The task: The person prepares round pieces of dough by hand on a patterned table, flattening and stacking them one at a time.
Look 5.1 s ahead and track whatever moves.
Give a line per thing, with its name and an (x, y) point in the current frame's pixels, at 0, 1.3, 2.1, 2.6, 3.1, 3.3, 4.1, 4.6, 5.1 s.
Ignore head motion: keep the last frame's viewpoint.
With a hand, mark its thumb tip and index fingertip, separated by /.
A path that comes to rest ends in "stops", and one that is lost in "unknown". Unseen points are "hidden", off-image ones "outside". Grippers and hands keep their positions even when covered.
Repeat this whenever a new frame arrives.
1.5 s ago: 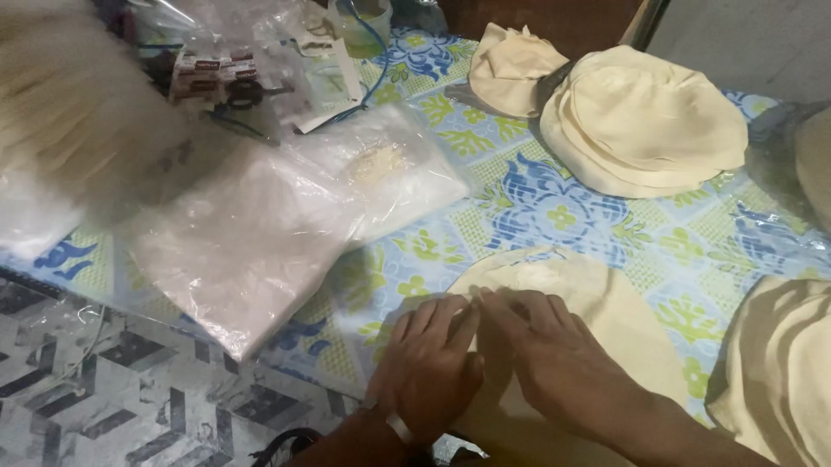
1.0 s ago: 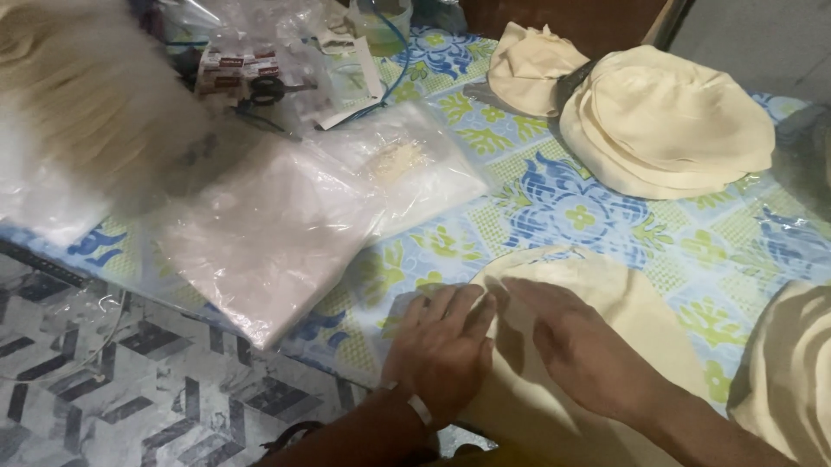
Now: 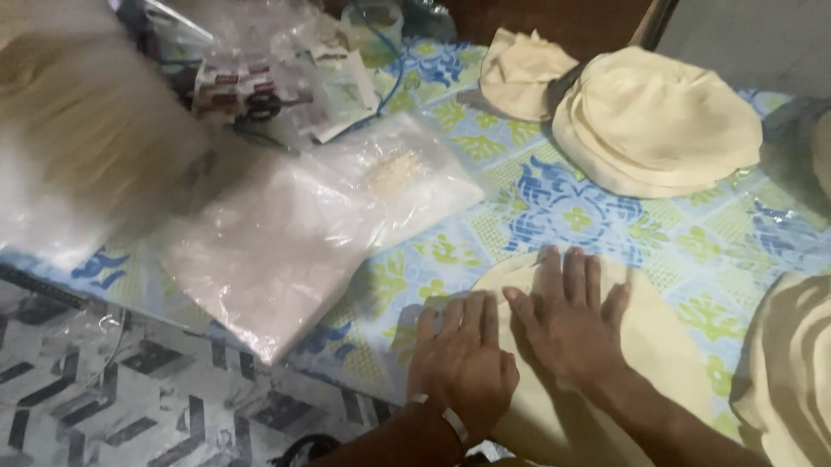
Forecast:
patched round dough wrapper: (591, 361) (569, 326) (569, 326) (581, 333) (600, 345) (601, 344) (569, 329) stops
left hand: (505, 349)/(486, 292) (411, 169)/(407, 152) (416, 174)/(392, 140) (510, 322)/(516, 281) (520, 336)/(512, 285) (520, 345)/(517, 292) (439, 229)/(425, 184) (415, 177)/(397, 150) (413, 176)/(414, 167)
right hand: (516, 296)/(560, 251) (414, 161)/(413, 152) (448, 155)/(457, 158) (552, 333)/(534, 281) (551, 330)/(572, 273) (529, 287)/(584, 236) (524, 175)/(519, 171) (417, 160)/(412, 156) (436, 169)/(439, 168)

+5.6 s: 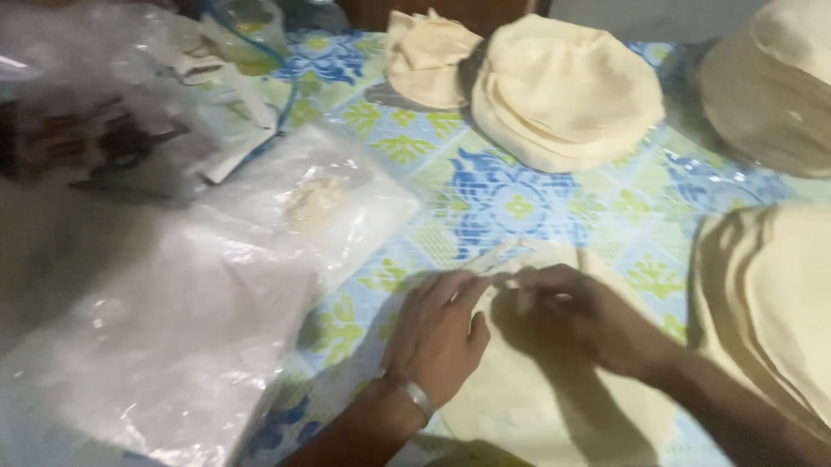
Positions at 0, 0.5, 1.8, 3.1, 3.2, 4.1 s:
patched round dough wrapper: (558, 357) (560, 367) (564, 367) (539, 372) stops
small clump of dough scraps: (313, 201) (313, 201) (313, 201) (295, 210) (297, 207) (283, 222)
left hand: (476, 314)/(478, 278) (481, 345)/(477, 292) (489, 333)/(489, 275) (312, 208)/(294, 200) (304, 218)/(268, 182) (424, 418)/(423, 373)
right hand: (540, 312)/(521, 290) (511, 363)/(487, 299) (551, 311)/(561, 259) (317, 204)/(319, 194) (345, 202)/(350, 193) (482, 453)/(447, 384)

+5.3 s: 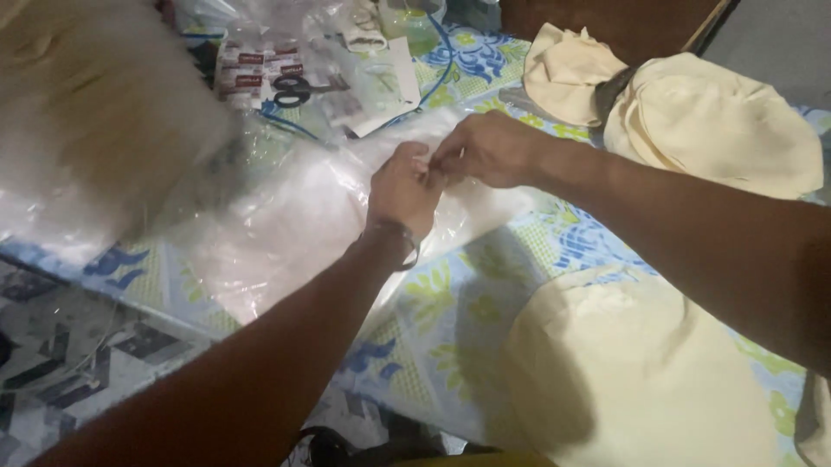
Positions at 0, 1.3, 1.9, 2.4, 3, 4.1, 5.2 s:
patched round dough wrapper: (636, 379) (637, 378) (642, 382) (643, 390) (642, 396) (629, 378) (625, 385)
small clump of dough scraps: (428, 171) (444, 174) (444, 174) (444, 174) (444, 174) (446, 175) (437, 182)
left hand: (439, 169)/(424, 150) (572, 327)/(576, 283) (583, 331)/(575, 278) (564, 325)/(559, 281) (576, 319)/(565, 261) (457, 184)/(447, 157) (563, 270)/(572, 240)
right hand: (446, 170)/(437, 168) (618, 350)/(611, 286) (604, 351)/(590, 280) (584, 271)/(638, 237) (637, 271)/(664, 247) (462, 172)/(459, 163) (676, 311)/(635, 272)

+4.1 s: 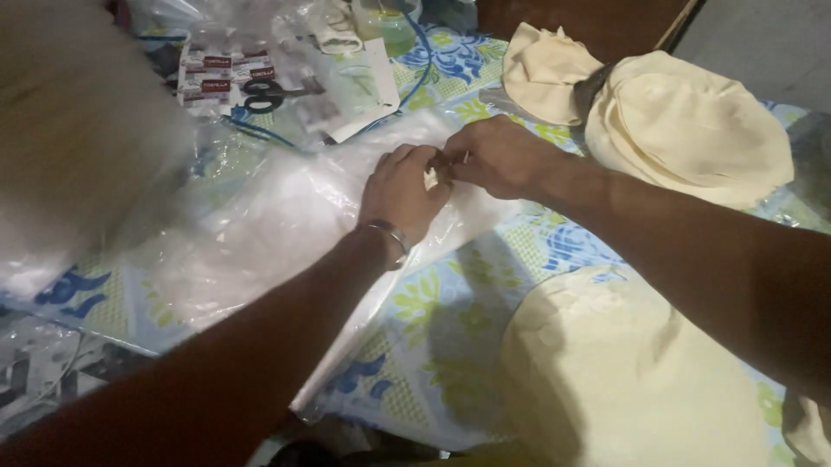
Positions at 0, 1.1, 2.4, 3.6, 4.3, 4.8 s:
patched round dough wrapper: (630, 379) (626, 386) (631, 399) (610, 373) (636, 388) (631, 393)
small clump of dough scraps: (432, 176) (422, 184) (422, 184) (409, 183) (438, 183) (438, 183)
left hand: (445, 186)/(433, 158) (557, 271)/(564, 240) (583, 305)/(571, 242) (420, 187)/(421, 178) (597, 292)/(601, 263) (588, 295)/(603, 268)
right hand: (449, 173)/(445, 164) (671, 307)/(627, 269) (630, 285)/(673, 260) (431, 171)/(429, 170) (652, 291)/(632, 283) (615, 323)/(609, 277)

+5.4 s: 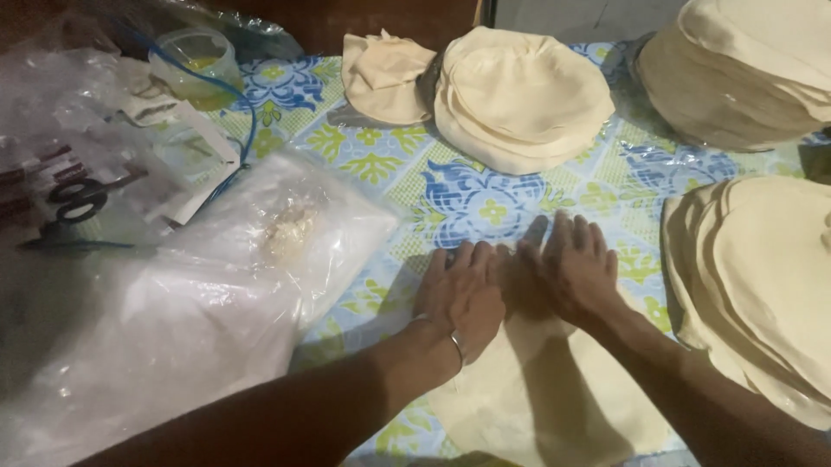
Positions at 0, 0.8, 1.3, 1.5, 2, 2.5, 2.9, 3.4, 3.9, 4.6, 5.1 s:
patched round dough wrapper: (548, 363) (554, 353) (528, 328) (528, 328) (528, 328) (528, 328) (528, 328) (528, 328) (528, 328) (551, 341) (552, 335)
small clump of dough scraps: (290, 231) (290, 231) (290, 231) (290, 231) (273, 231) (277, 238) (274, 240) (293, 224) (294, 209) stops
left hand: (486, 303)/(481, 279) (478, 284)/(473, 236) (324, 216)/(285, 168) (290, 211)/(255, 185) (298, 228)/(240, 188) (300, 228)/(270, 207) (295, 230)/(255, 204) (296, 229)/(282, 211) (392, 232)/(383, 200) (488, 273)/(486, 225) (495, 286)/(484, 249)
right hand: (534, 248)/(565, 211) (516, 253)/(554, 211) (357, 172)/(348, 160) (284, 167)/(275, 164) (291, 225)/(287, 217) (291, 231)/(282, 222) (280, 231)/(285, 220) (305, 233)/(322, 229) (537, 200)/(525, 209) (507, 292)/(490, 242) (505, 236)/(544, 196)

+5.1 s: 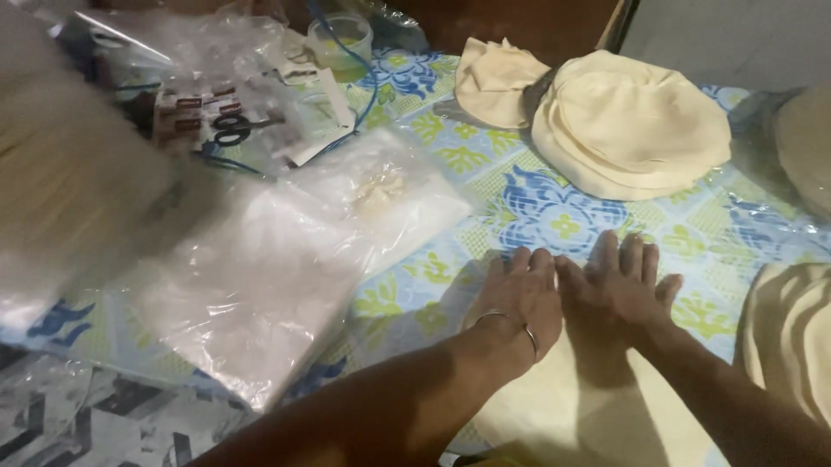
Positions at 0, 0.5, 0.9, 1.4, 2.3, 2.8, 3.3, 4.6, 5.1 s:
patched round dough wrapper: (591, 370) (586, 368) (594, 373) (579, 373) (706, 274) outside outside stops
left hand: (544, 305)/(541, 269) (544, 308)/(540, 261) (552, 308)/(543, 247) (489, 455)/(481, 447) (577, 264)/(607, 273) (647, 146)/(643, 153) (745, 345)/(729, 353) outside outside
right hand: (565, 263)/(616, 233) (587, 266)/(611, 236) (587, 263)/(601, 233) (689, 388)/(700, 402) outside unknown

